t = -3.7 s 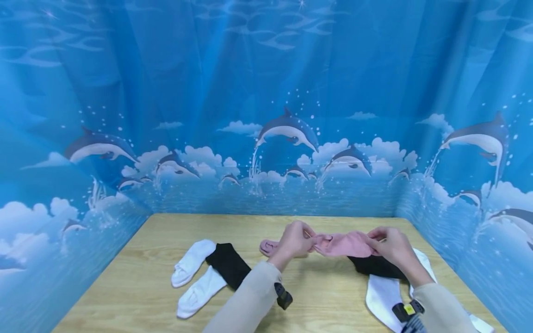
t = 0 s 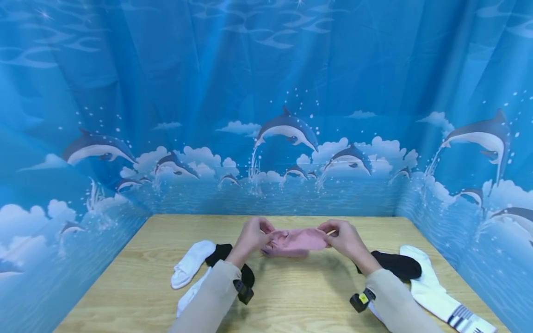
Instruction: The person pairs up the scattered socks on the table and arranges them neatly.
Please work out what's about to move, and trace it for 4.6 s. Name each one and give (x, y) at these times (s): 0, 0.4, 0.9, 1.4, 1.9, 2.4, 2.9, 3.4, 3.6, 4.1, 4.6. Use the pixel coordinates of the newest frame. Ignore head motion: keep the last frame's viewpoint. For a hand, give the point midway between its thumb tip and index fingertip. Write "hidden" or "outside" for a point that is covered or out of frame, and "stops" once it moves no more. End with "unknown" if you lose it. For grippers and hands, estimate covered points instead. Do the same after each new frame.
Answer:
pink ankle sock: (298, 240) (293, 239) (290, 240) (288, 241) (287, 243) stops
left hand: (273, 236) (267, 236) (263, 236) (263, 237) (263, 238) (261, 239) (263, 239) (270, 234) (274, 234) (276, 242) (275, 246)
right hand: (321, 235) (315, 235) (309, 236) (306, 238) (306, 239) (304, 238) (306, 240) (303, 238) (300, 238) (296, 246) (296, 249)

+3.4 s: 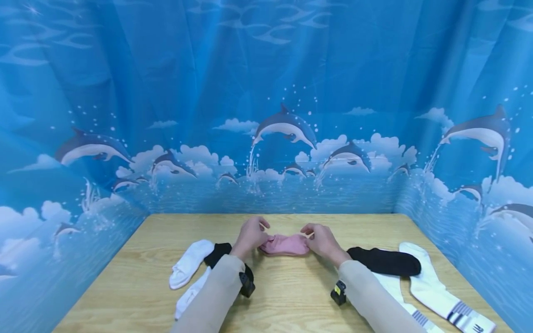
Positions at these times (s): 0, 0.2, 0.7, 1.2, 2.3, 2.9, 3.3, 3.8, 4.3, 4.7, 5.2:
left hand: (269, 232) (273, 233) (275, 241) (274, 245) (274, 244) (273, 241) (274, 240) (274, 238) (274, 237) stops
right hand: (302, 237) (299, 237) (295, 244) (295, 247) (295, 247) (294, 244) (294, 243) (293, 240) stops

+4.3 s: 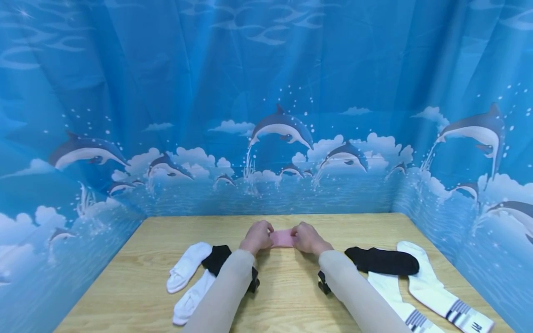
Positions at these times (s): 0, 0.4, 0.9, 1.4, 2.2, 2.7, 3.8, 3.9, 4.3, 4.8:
black ankle sock: (218, 259) (218, 259) (218, 259) (218, 259) (218, 259) (218, 259) (229, 265) (228, 264) (225, 260) (224, 259)
left hand: (272, 238) (272, 237) (271, 235) (259, 233) (221, 243) (216, 246) (214, 250) (214, 248) (215, 243) (216, 239)
right hand: (291, 240) (292, 239) (291, 238) (282, 236) (260, 262) (252, 270) (249, 278) (249, 279) (252, 278) (252, 274)

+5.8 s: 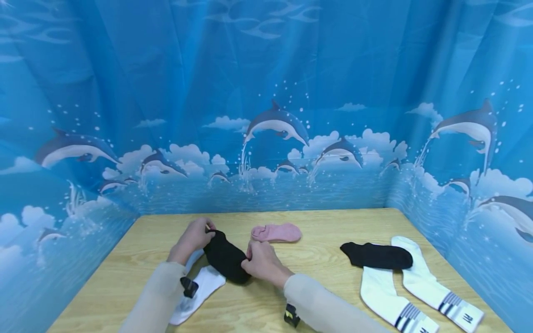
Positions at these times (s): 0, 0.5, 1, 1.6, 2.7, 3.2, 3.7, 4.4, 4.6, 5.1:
black ankle sock: (226, 257) (228, 255) (229, 253) (233, 252) (241, 250) (244, 250) (249, 250) (254, 250) (256, 251) (261, 254)
left hand: (213, 233) (213, 232) (213, 232) (215, 232) (221, 233) (223, 234) (227, 234) (232, 235) (234, 237) (238, 241)
right hand: (247, 262) (248, 258) (251, 253) (255, 251) (264, 247) (267, 245) (271, 245) (276, 245) (278, 245) (283, 246)

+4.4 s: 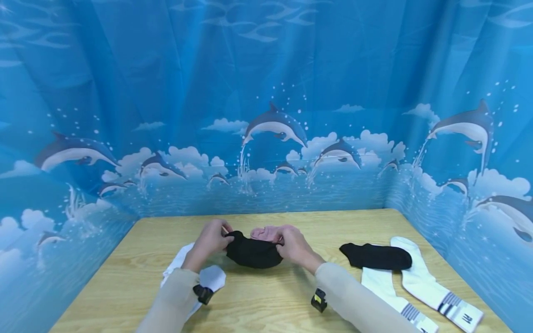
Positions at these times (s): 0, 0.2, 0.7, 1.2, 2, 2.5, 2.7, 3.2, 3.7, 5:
black ankle sock: (253, 252) (255, 252) (260, 255) (266, 258) (271, 262) (274, 264) stops
left hand: (231, 237) (233, 239) (237, 243) (243, 246) (247, 251) (249, 254) (250, 255) (252, 256) stops
right hand: (275, 246) (277, 246) (282, 247) (288, 250) (294, 253) (296, 255) (296, 255) (299, 256) stops

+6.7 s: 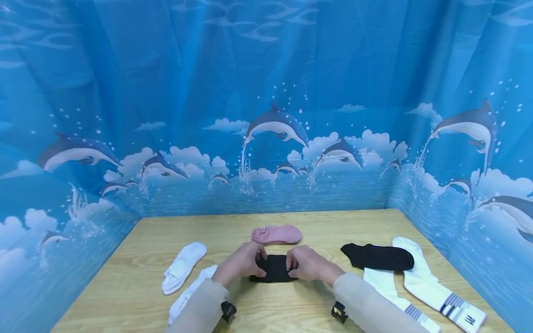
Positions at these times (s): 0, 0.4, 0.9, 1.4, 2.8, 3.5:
left hand: (265, 268) (263, 268) (266, 265) (267, 272) (262, 272) (272, 259)
right hand: (289, 273) (295, 273) (286, 262) (283, 271) (306, 270) (321, 258)

